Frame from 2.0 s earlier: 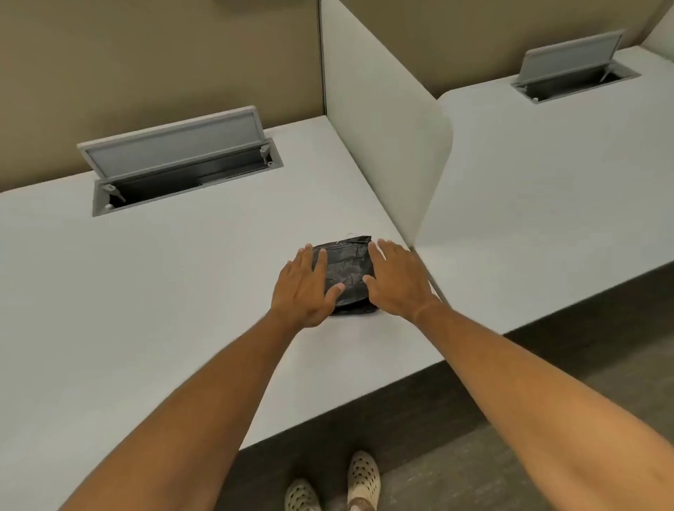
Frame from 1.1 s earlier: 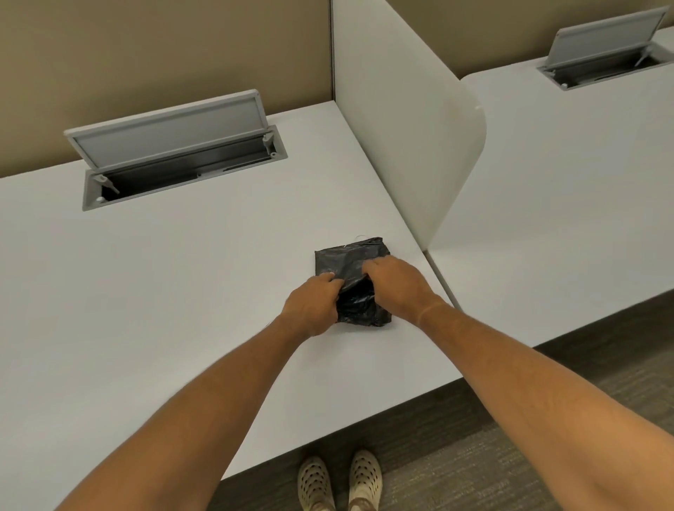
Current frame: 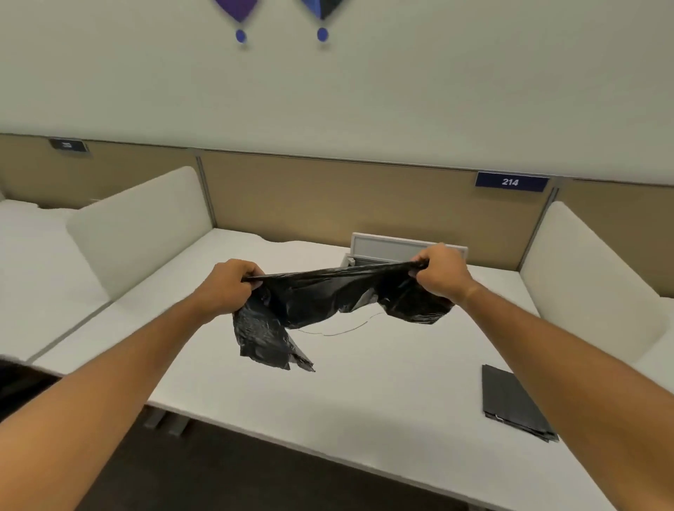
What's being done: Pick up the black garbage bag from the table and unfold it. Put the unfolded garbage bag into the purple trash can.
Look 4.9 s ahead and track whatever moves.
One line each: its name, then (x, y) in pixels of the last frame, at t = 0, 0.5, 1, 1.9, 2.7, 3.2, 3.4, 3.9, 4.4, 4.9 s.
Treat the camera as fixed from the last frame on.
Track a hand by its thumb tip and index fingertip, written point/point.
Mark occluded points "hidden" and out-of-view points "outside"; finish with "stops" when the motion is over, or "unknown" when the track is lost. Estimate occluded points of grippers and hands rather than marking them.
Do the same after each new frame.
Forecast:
black garbage bag: (329, 295) (128, 377) outside outside outside outside outside outside outside outside
left hand: (254, 281)/(264, 286) (25, 385)/(27, 395) outside outside outside outside outside outside outside outside
right hand: (417, 274)/(415, 279) (255, 282)/(266, 294) outside outside outside outside outside outside outside outside

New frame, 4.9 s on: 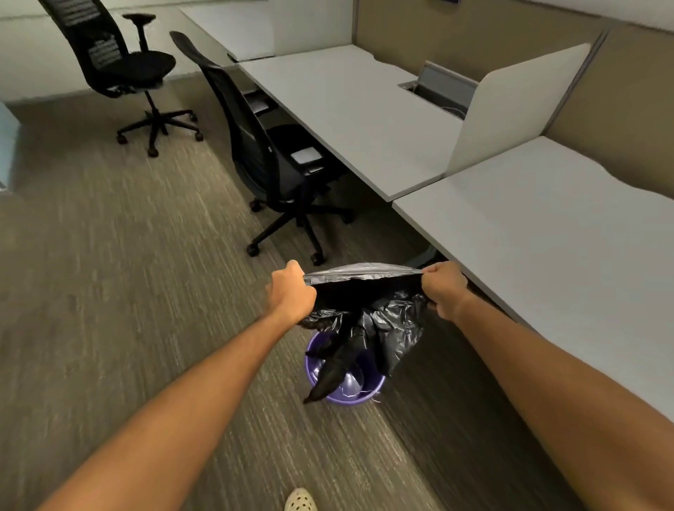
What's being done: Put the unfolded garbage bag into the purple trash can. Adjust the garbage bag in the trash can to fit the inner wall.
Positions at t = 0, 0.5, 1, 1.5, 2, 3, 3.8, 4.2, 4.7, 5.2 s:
black garbage bag: (363, 316) (356, 321) (357, 350) (346, 350) (345, 340) (344, 338) (346, 347) (348, 356) stops
left hand: (296, 289)/(300, 281) (292, 293)/(296, 286) (301, 341)/(304, 333) (313, 338)/(310, 340) (310, 340)/(312, 335) (305, 327)/(303, 328) (303, 349)/(304, 347) (300, 354)/(300, 351) (315, 356)/(301, 357) (308, 375)/(302, 365)
right hand: (426, 281)/(414, 282) (404, 296)/(403, 298) (403, 337)/(395, 332) (378, 337)/(377, 333) (374, 330)/(374, 325) (369, 316)/(371, 318) (372, 337)/(378, 340) (385, 354)/(383, 355) (374, 366)/(372, 366) (381, 372)/(382, 371)

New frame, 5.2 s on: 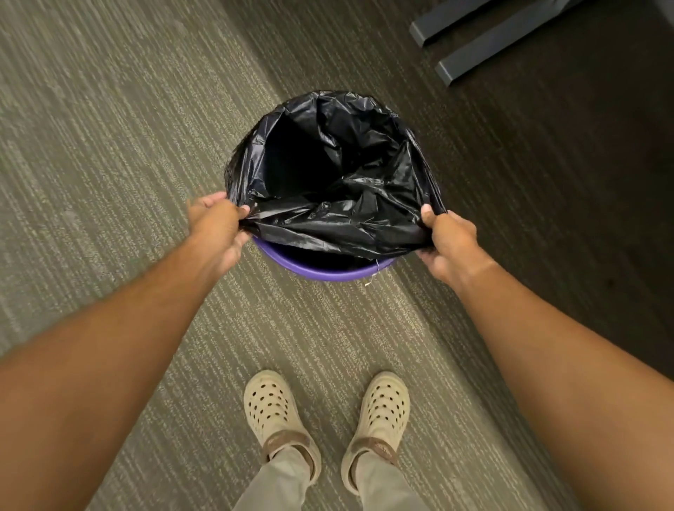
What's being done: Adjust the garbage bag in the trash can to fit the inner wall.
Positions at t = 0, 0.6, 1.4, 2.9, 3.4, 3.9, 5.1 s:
black garbage bag: (335, 181) (331, 190) (335, 185) (335, 187) (337, 191) (335, 189) (335, 195)
left hand: (246, 218)/(232, 196) (258, 246)/(250, 226) (270, 262)/(271, 244) (234, 184)/(235, 183) (250, 198)/(249, 191) (272, 221)/(273, 215) (258, 111)/(261, 130)
right hand: (416, 211)/(418, 209) (430, 224)/(411, 234) (430, 215)/(403, 220) (400, 132)/(394, 143) (409, 163)/(398, 169) (415, 197)/(391, 199) (347, 84)/(361, 108)

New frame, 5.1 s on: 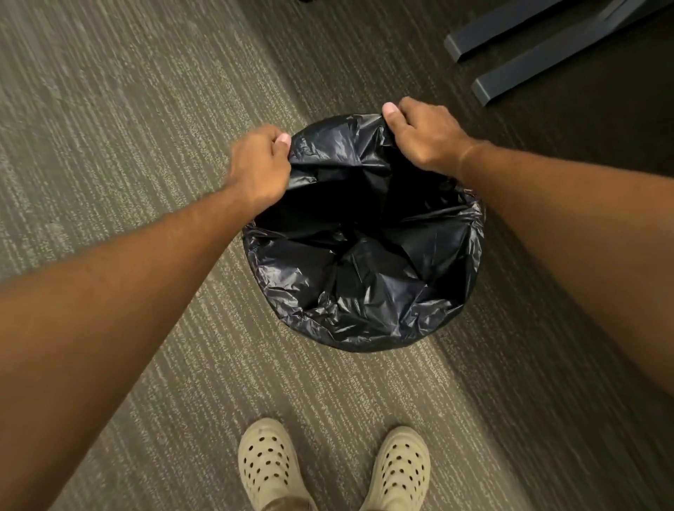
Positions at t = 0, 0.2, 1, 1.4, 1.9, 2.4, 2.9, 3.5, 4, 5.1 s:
black garbage bag: (363, 232) (363, 236) (365, 237) (360, 238) (370, 232) (371, 229) (375, 226) (374, 227) (370, 228) (365, 236)
left hand: (278, 129)/(280, 152) (280, 133)/(279, 163) (246, 255)/(268, 266) (256, 243)/(262, 264) (257, 249)/(266, 270) (255, 248)/(264, 268) (258, 251)/(275, 271) (256, 246)/(273, 268) (257, 247)/(271, 264) (265, 147)/(253, 127)
right hand: (388, 102)/(400, 130) (388, 97)/(402, 141) (491, 247)/(469, 265) (377, 210)/(382, 187) (337, 283)/(341, 239) (338, 262)/(349, 244) (329, 231)/(335, 214) (351, 283)/(356, 247) (317, 292)/(322, 263) (399, 97)/(400, 99)

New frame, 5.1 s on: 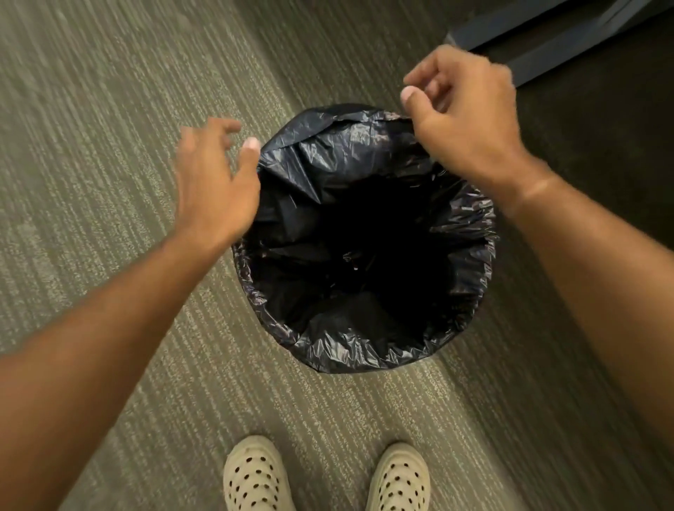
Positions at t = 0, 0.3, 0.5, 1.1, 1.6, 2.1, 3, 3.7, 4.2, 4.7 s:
left hand: (253, 138)/(241, 117) (301, 134)/(305, 116) (297, 115)/(295, 130) (291, 98)/(298, 115) (280, 115)/(282, 109) (271, 112)/(266, 107) (298, 125)/(300, 128) (291, 131)/(289, 149) (233, 201)/(238, 218) (246, 272)/(248, 282)
right hand: (404, 84)/(404, 89) (378, 119)/(379, 118) (381, 99)/(388, 115) (376, 94)/(379, 103) (389, 96)/(392, 105) (403, 87)/(416, 100) (364, 119)/(372, 123) (394, 102)/(414, 97) (483, 189)/(478, 213) (478, 274)/(458, 300)

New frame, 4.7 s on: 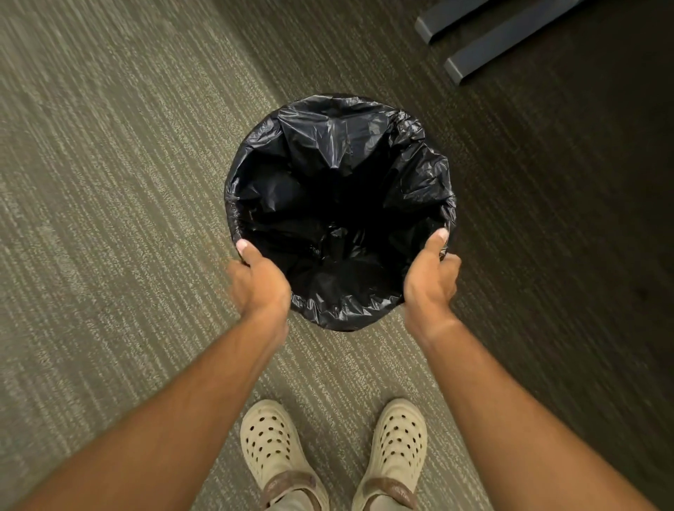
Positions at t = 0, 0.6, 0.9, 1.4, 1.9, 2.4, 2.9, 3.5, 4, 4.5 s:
black garbage bag: (341, 213) (341, 210) (357, 212) (357, 211) (353, 210) (337, 212) (356, 210) (529, 127) (564, 100) (571, 105)
purple trash can: (341, 216) (341, 216) (341, 216) (341, 216) (341, 216) (337, 215) (353, 214) (509, 138) (542, 115) (550, 119)
left hand: (241, 240)/(245, 253) (247, 228)/(241, 233) (243, 234)/(251, 239) (244, 231)/(250, 234) (245, 232)/(248, 237) (243, 200)/(227, 178) (259, 212)/(259, 198) (427, 113)/(421, 97) (475, 82)/(478, 65) (492, 81)/(487, 72)
right hand: (442, 229)/(429, 255) (336, 220)/(327, 212) (311, 263)/(314, 231) (324, 247)/(327, 231) (323, 258)/(327, 232) (419, 207)/(440, 167) (435, 258)/(444, 235) (606, 182)/(608, 166) (625, 156)/(627, 148) (631, 158)/(628, 154)

